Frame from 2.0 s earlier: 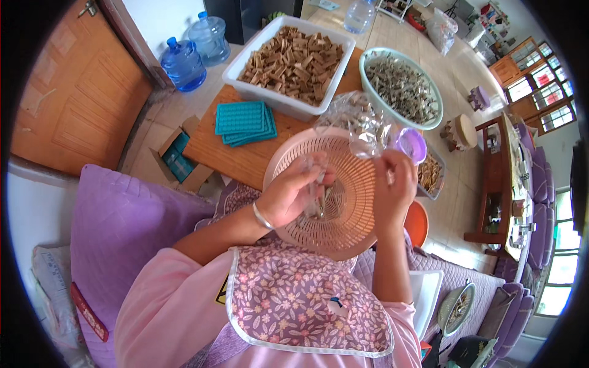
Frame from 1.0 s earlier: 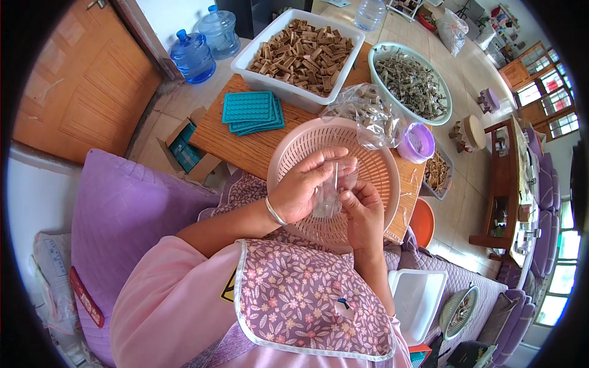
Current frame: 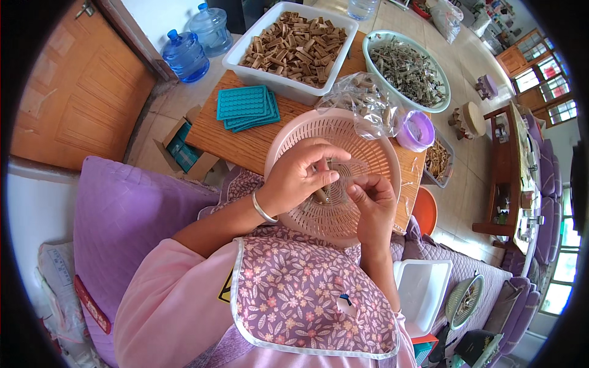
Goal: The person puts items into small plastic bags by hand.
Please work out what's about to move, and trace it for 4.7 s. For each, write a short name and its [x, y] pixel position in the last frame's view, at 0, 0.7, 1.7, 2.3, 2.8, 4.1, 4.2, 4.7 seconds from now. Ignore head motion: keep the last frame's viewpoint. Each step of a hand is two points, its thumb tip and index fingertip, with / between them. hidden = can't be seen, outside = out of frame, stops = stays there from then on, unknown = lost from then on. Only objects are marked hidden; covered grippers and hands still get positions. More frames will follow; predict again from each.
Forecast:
small clear plastic bag: [348, 175] [359, 169] [332, 143] [345, 142] [349, 146] [347, 162] [343, 157] [338, 165]
short brown stick piece: hidden hidden hidden [329, 182] [356, 190] [357, 167] [354, 167] [347, 168]
left hand: [335, 178]/[344, 162] [342, 180]/[351, 170] [328, 167]/[316, 149] [336, 155]/[326, 141] [336, 167]/[325, 154] [335, 182]/[330, 173] [336, 182]/[331, 173] [337, 175]/[339, 156]
right hand: [349, 188]/[357, 181] [365, 179]/[375, 164] [344, 178]/[345, 169] [335, 196]/[342, 185] [352, 194]/[357, 180] [363, 182]/[374, 180] [359, 182]/[367, 178] [355, 181]/[360, 168]

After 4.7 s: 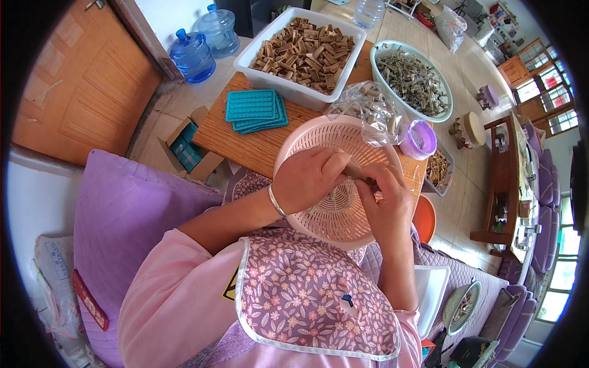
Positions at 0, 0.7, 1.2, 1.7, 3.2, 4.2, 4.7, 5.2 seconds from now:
small clear plastic bag: [346, 169] [342, 174] [347, 175] [350, 185] [349, 205] hidden hidden hidden
small clear plastic bag: hidden hidden hidden hidden hidden hidden [338, 195] [362, 202]
short brown stick piece: [354, 172] [338, 175] [343, 178] [346, 187] [351, 209] hidden hidden hidden
left hand: [344, 179]/[347, 160] [348, 187]/[349, 157] [349, 190]/[356, 148] [348, 197]/[359, 154] [341, 196]/[338, 198] [367, 131]/[379, 118] [350, 174]/[354, 149] [353, 180]/[361, 155]
right hand: [362, 185]/[367, 173] [362, 176]/[367, 162] [372, 174]/[374, 167] [394, 174]/[397, 172] [369, 196]/[375, 191] [461, 199]/[464, 196] [440, 194]/[445, 191] [358, 210]/[371, 199]

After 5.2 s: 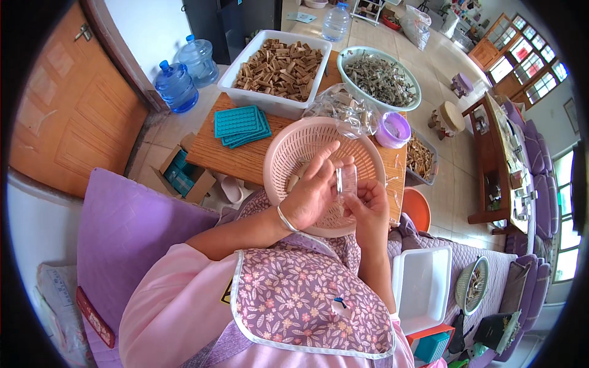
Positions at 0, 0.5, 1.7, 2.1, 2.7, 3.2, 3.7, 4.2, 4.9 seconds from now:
small clear plastic bag: [346, 187] [332, 171] [331, 151] [299, 121] [315, 131] [352, 144] [353, 148] [336, 144] [341, 159]
short brown stick piece: hidden hidden hidden [311, 178] [333, 175] [357, 172] [372, 172] [386, 172] [348, 153]
dried herb sprig: hidden hidden hidden hidden [325, 166] [364, 156] [353, 159] hidden hidden
left hand: [333, 165]/[338, 146] [331, 167]/[329, 140] [330, 164]/[330, 155] [301, 136]/[301, 132] [314, 147]/[312, 142] [340, 137]/[343, 135] [342, 145]/[337, 138] [328, 148]/[326, 145] [330, 168]/[331, 157]
right hand: [345, 195]/[355, 185] [342, 179]/[352, 160] [337, 174]/[351, 153] [320, 169]/[321, 161] [326, 189]/[323, 181] [365, 166]/[363, 145] [366, 162]/[365, 152] [368, 168]/[379, 163] [357, 168]/[359, 156]

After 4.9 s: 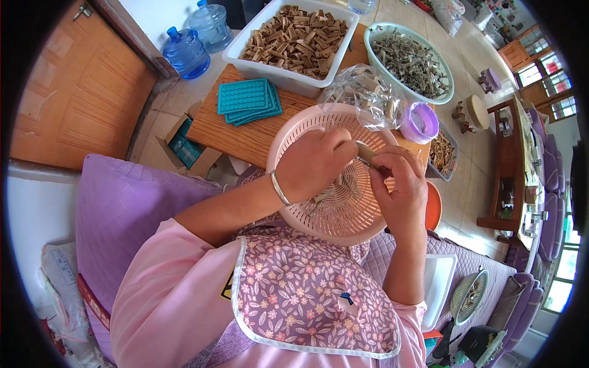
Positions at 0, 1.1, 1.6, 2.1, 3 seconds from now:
small clear plastic bag: [357, 156] [352, 164] [344, 174] [347, 184] [343, 196]
short brown stick piece: [366, 154] [344, 166] [340, 178] [343, 182] [340, 199]
left hand: [344, 165]/[346, 153] [351, 180]/[360, 144] [341, 191]/[361, 144] [346, 193]/[349, 154] [340, 178]/[341, 173]
right hand: [374, 172]/[379, 159] [448, 178]/[448, 177] [362, 171]/[363, 166] [383, 196]/[390, 191] [361, 193]/[367, 186]

